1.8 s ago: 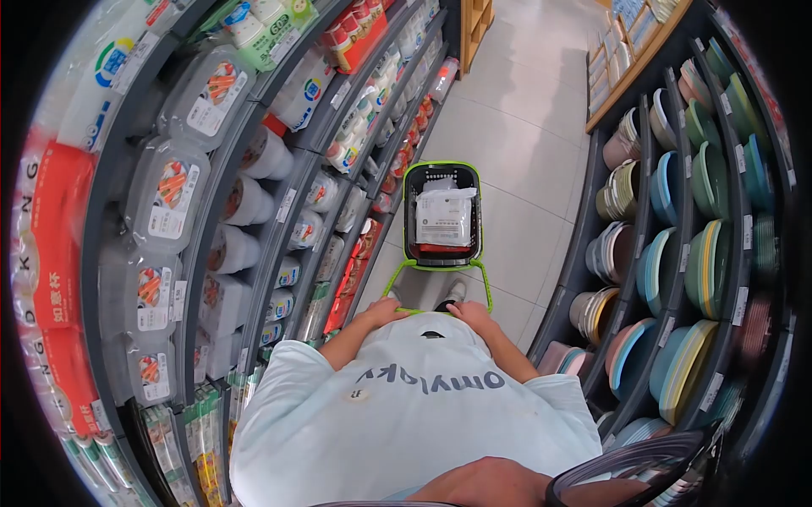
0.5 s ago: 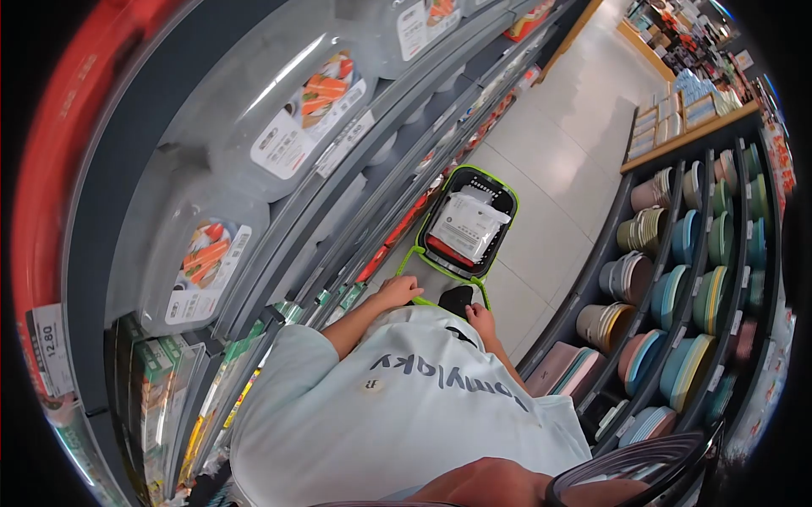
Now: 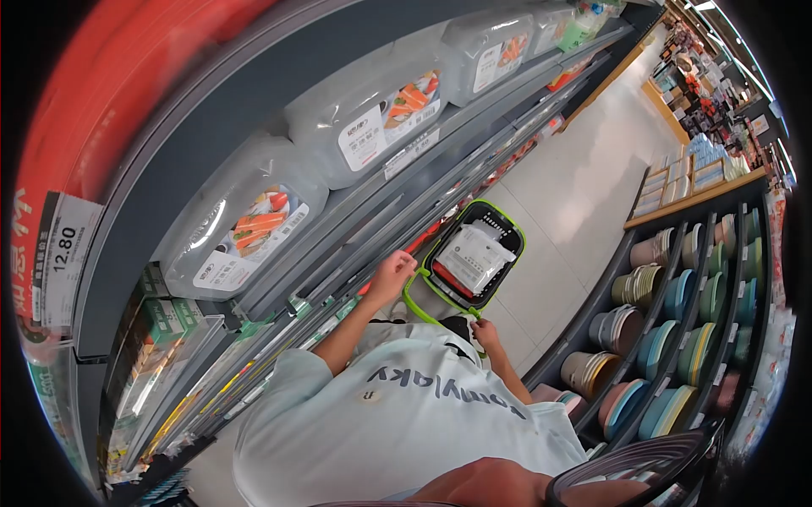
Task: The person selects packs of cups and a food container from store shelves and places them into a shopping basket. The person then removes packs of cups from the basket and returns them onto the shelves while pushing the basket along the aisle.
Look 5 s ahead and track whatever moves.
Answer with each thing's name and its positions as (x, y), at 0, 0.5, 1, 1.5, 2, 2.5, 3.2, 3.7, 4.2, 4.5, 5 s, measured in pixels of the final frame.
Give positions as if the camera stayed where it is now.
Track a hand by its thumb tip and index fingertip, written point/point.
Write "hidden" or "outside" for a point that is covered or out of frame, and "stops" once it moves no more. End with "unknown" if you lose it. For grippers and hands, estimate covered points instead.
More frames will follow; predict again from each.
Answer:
black shopping basket with green handle: (475, 257) (476, 268) (480, 259) (489, 253) (515, 235) (550, 225) (561, 207) (552, 182) (561, 164) stops
left hand: (413, 263)/(412, 262) (422, 254)/(424, 250) (427, 323)/(425, 312) (431, 323)/(428, 315) (446, 307)/(440, 301) (504, 292)/(496, 290) (539, 254)/(529, 253) (547, 212)/(528, 212) (540, 199)/(524, 199) (552, 189)/(537, 195) (536, 195)/(530, 196)
right hand: (471, 322)/(474, 326) (464, 223)/(472, 212) (555, 426)/(525, 400) (572, 456)/(542, 454) (479, 312)/(487, 306) (550, 301)/(551, 309) (577, 267)/(580, 280) (578, 247)/(574, 258) (584, 225)/(581, 228) (586, 228)/(584, 230) (578, 168)/(584, 166)

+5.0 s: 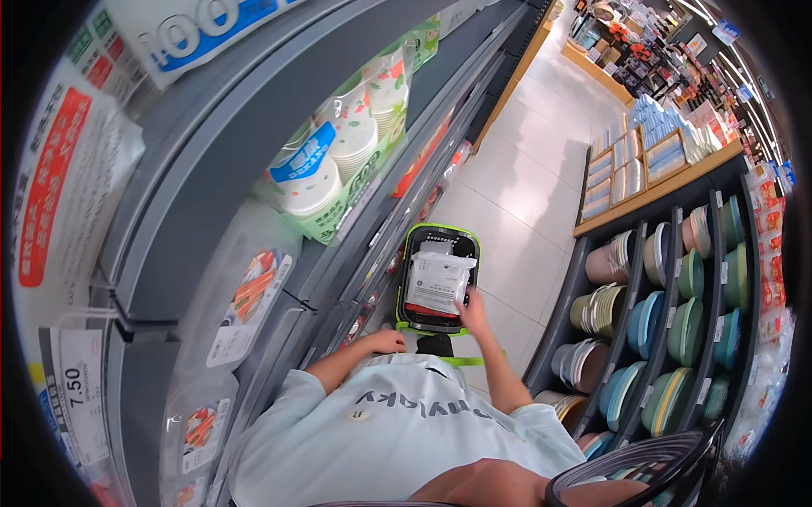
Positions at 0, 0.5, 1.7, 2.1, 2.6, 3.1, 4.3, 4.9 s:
black shopping basket with green handle: (438, 279) (433, 289) (452, 354) stops
green pack of floral paper cups: (343, 150) (343, 160) (500, 279) (527, 279) (543, 350) (542, 358) (611, 412) (616, 437)
left hand: (406, 349)/(402, 346) (420, 359)/(421, 353) (395, 336)/(358, 252) (426, 364)/(392, 260) (425, 331)/(412, 269) (404, 313)/(410, 281) (409, 300)/(412, 297) (452, 324)/(459, 309)
right hand: (456, 299)/(468, 287) (402, 86)/(395, 67) (564, 305)/(575, 257) (582, 295)/(568, 267) (576, 326)/(585, 281) (576, 319)/(587, 276) (579, 333)/(591, 290) (552, 322)/(570, 291)

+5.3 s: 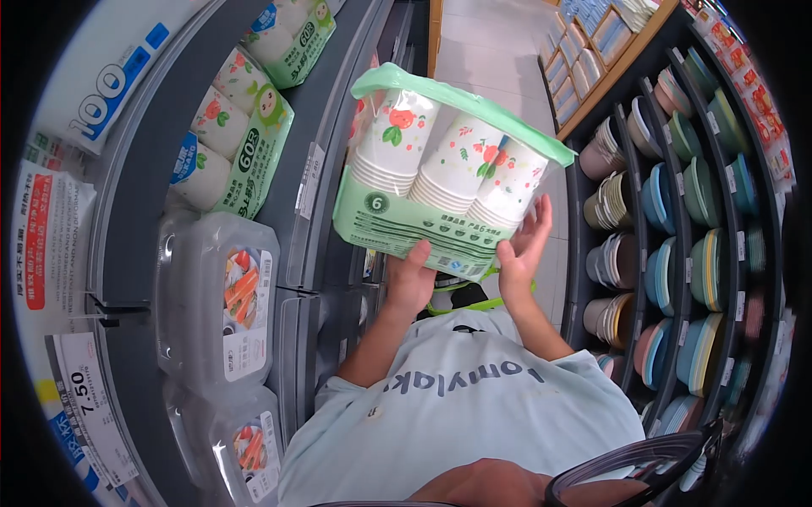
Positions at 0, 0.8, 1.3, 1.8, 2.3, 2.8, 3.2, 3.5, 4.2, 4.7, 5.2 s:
black shopping basket with green handle: (450, 283) (450, 283) (450, 283) (449, 232) (448, 231) (446, 233) (447, 232) (447, 229) (463, 175) (482, 163) (479, 150)
green pack of floral paper cups: (444, 175) (497, 191) (502, 189) (478, 266) (442, 149) stops
left hand: (425, 246)/(419, 211) (408, 235)/(396, 217) (406, 228)/(405, 218) (464, 298)/(459, 286) (440, 313)/(437, 317) (438, 315)/(434, 318) (428, 310)/(419, 309) (428, 308)/(422, 308) (441, 271)/(439, 273) (456, 250)/(453, 249) (445, 232)/(446, 229)
right hand: (498, 243)/(539, 195) (564, 237)/(559, 199) (556, 237)/(558, 197) (495, 253)/(488, 257) (478, 250)/(475, 256) (485, 296)/(494, 286) (487, 320)/(498, 317) (486, 316)/(498, 311) (499, 278)/(509, 276) (530, 248)/(537, 248) (526, 230)/(532, 232)

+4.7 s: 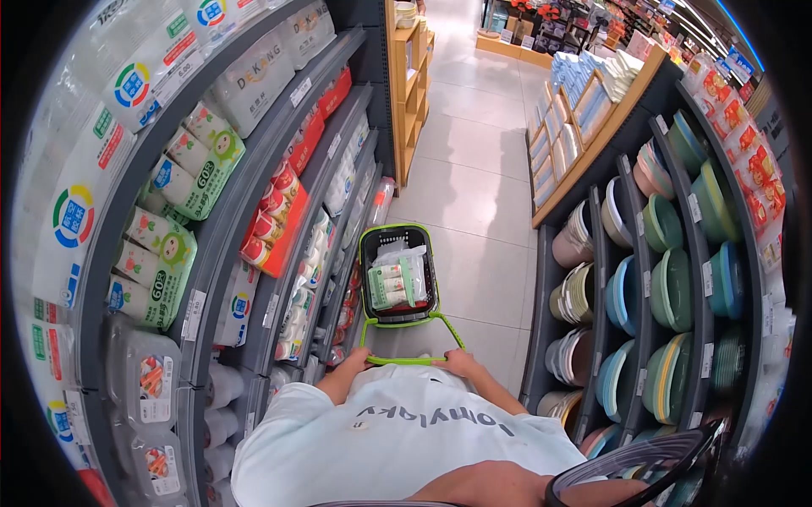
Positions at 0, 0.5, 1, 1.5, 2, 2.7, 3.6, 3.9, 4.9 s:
black shopping basket with green handle: (398, 275) (403, 258) (401, 224) (398, 189) (412, 172) (427, 160) (414, 183) (411, 193) (429, 133)
white DEKANG pack of clear plastic cups: (405, 262) (405, 262) (405, 262) (405, 262) (405, 262) (405, 262) (405, 262) (405, 262) (420, 213)
left hand: (370, 352)/(370, 350) (369, 331)/(372, 328) (364, 299)/(369, 297) (369, 266)/(370, 262) (385, 247)/(389, 246) (392, 220)/(388, 226) (391, 214)/(390, 216) (396, 212)/(395, 214) (392, 229)/(392, 231)
right hand: (432, 365)/(446, 363) (433, 345)/(444, 346) (422, 305)/(434, 306) (424, 270)/(429, 270) (445, 240)/(448, 240) (455, 196)/(460, 199) (448, 197)/(452, 204) (430, 198)/(436, 200) (423, 199)/(429, 201)

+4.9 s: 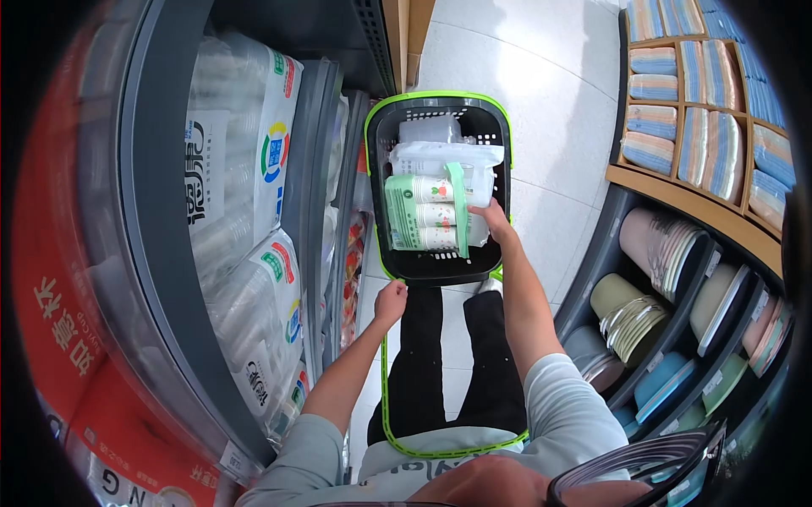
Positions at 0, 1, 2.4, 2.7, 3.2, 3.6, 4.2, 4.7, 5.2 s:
white DEKANG pack of clear plastic cups: (450, 184) (452, 223) outside hidden outside hidden hidden hidden hidden
left hand: (404, 289)/(403, 287) (458, 326)/(445, 313) unknown
right hand: (467, 209)/(475, 199) (470, 258)/(488, 229) unknown

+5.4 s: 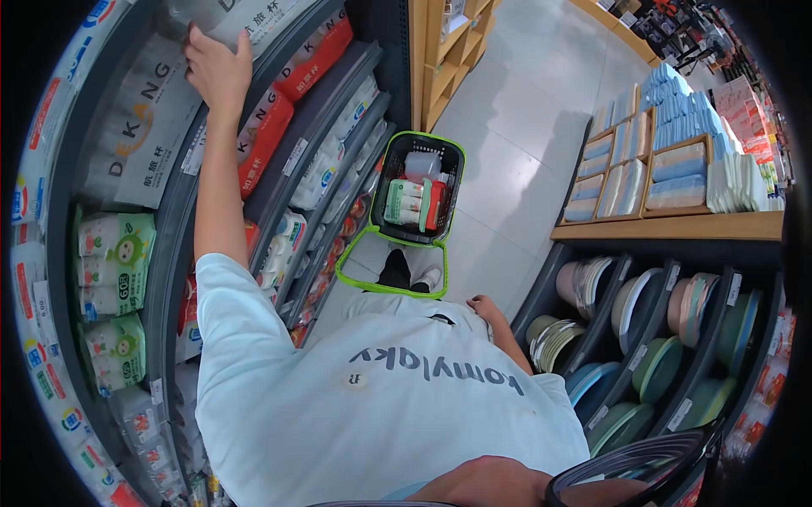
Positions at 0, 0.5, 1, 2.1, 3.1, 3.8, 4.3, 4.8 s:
red DEKANG pack of paper cups: (433, 205) (433, 205) (433, 205) (430, 194) (425, 195) (422, 199) (413, 252) (377, 279)
left hand: (248, 30)/(194, 26) (251, 31)/(201, 21) (369, 111)/(370, 93) (381, 233)/(380, 232) (389, 242)/(389, 242) (409, 221)/(397, 204) (403, 251)/(395, 225) (303, 296)/(310, 262)
right hand: (466, 303)/(471, 301) (473, 296)/(474, 301) (454, 271)/(459, 273) (425, 206)/(440, 199) (420, 201)/(424, 198) (412, 212)/(429, 208) (376, 289)/(406, 266) (433, 352)/(449, 306)

